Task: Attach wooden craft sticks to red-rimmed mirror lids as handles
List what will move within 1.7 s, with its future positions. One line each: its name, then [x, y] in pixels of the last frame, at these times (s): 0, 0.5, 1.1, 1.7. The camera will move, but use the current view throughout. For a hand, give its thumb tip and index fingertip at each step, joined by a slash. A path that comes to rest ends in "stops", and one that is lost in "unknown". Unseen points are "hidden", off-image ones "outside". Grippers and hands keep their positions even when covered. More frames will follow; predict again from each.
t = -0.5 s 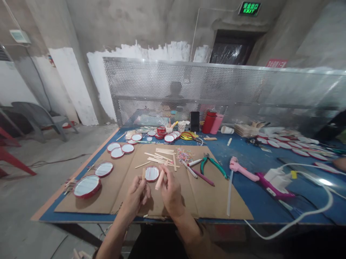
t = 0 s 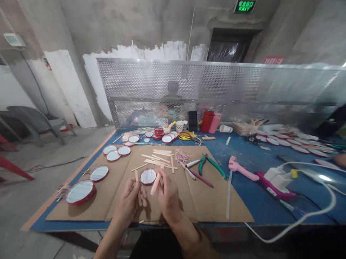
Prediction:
left hand: [152, 181]/[152, 185] [155, 183]/[154, 192] [156, 185]/[155, 192] [158, 187]/[158, 192]

